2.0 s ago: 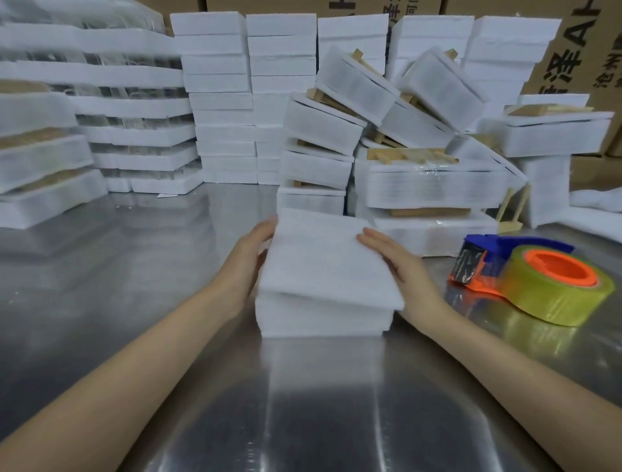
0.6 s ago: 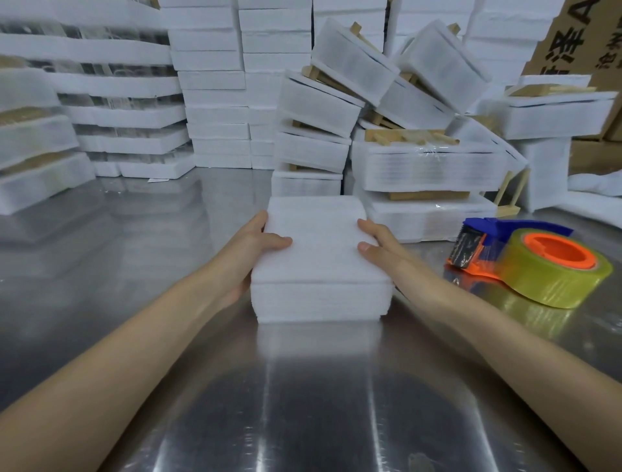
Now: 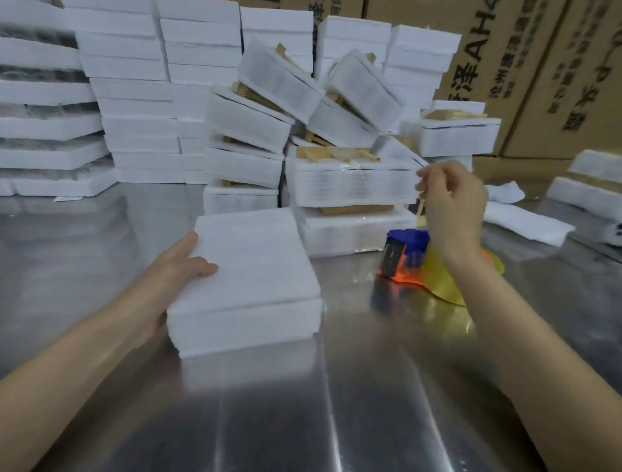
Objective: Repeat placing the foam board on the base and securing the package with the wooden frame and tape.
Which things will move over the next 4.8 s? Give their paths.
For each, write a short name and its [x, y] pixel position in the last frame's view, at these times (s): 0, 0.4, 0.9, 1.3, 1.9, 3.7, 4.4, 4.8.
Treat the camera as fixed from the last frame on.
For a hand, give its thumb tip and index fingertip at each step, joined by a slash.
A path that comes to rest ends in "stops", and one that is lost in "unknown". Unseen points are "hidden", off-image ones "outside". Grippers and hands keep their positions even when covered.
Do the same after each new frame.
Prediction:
white foam board stack: [248, 282] [249, 281] [249, 281] [250, 280] [254, 292] [264, 293] stops
three-pronged wooden frame: [421, 214] [426, 215] [426, 217] [455, 138] [259, 244] [264, 249] stops
blue and orange tape dispenser: [428, 265] [428, 265] [428, 265] [428, 265] [428, 265] [389, 180] [313, 216] [308, 207]
right hand: [438, 174]/[417, 175] [439, 210]/[419, 201] [416, 215]/[408, 199] [489, 113]/[486, 101] [301, 240]/[283, 226] [408, 193]/[381, 193] [338, 201]/[323, 198] [332, 209]/[320, 196]

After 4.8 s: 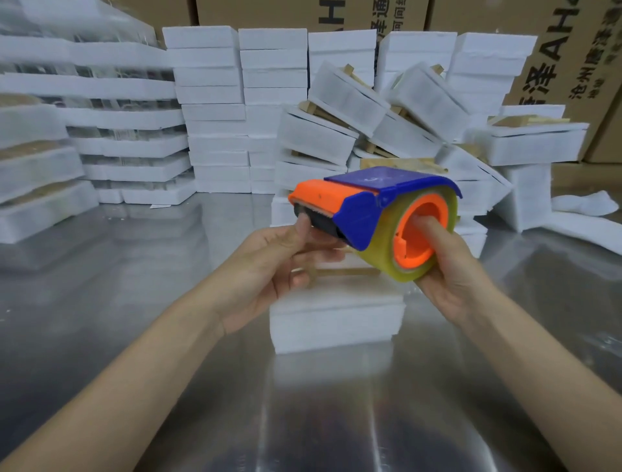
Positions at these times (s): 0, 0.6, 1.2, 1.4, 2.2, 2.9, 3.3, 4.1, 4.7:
blue and orange tape dispenser: [381, 218] [397, 212] [428, 211] [423, 217] [404, 239] [402, 246] [460, 239] [478, 250] [468, 246]
left hand: [312, 211]/[345, 233] [312, 232]/[306, 242] [236, 208]/[231, 221] [250, 235]/[245, 245] [259, 264]/[240, 249] [314, 229]/[319, 229] [312, 229]/[318, 237] [393, 245]/[383, 245] [390, 250]/[393, 256]
right hand: [407, 220]/[392, 208] [425, 232]/[419, 179] [449, 224]/[465, 178] [446, 227]/[463, 184] [425, 255]/[433, 218] [378, 241]/[372, 240] [487, 254]/[502, 202] [501, 253]/[503, 216] [507, 243]/[486, 202]

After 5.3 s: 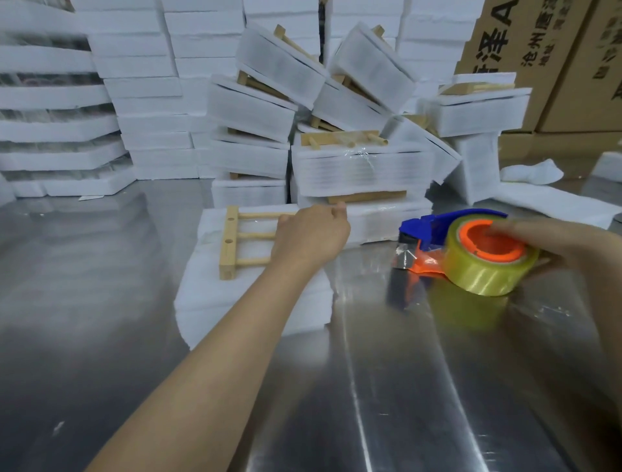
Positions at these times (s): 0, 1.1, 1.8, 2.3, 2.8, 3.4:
white foam board stack: [238, 285] [238, 285] [261, 281] [265, 261] [229, 239] [241, 232]
three-pronged wooden frame: [249, 240] [249, 240] [249, 240] [266, 217] [228, 201] [250, 203]
left hand: [335, 202]/[340, 229] [344, 199]/[299, 189] [185, 250]/[206, 264] [200, 205]/[240, 209] [154, 208]/[188, 220] [190, 206]/[196, 199]
right hand: [486, 233]/[494, 243] [343, 252]/[348, 226] [322, 259]/[312, 255] [315, 240]/[302, 243] [247, 272]/[264, 209] [281, 239]/[271, 215]

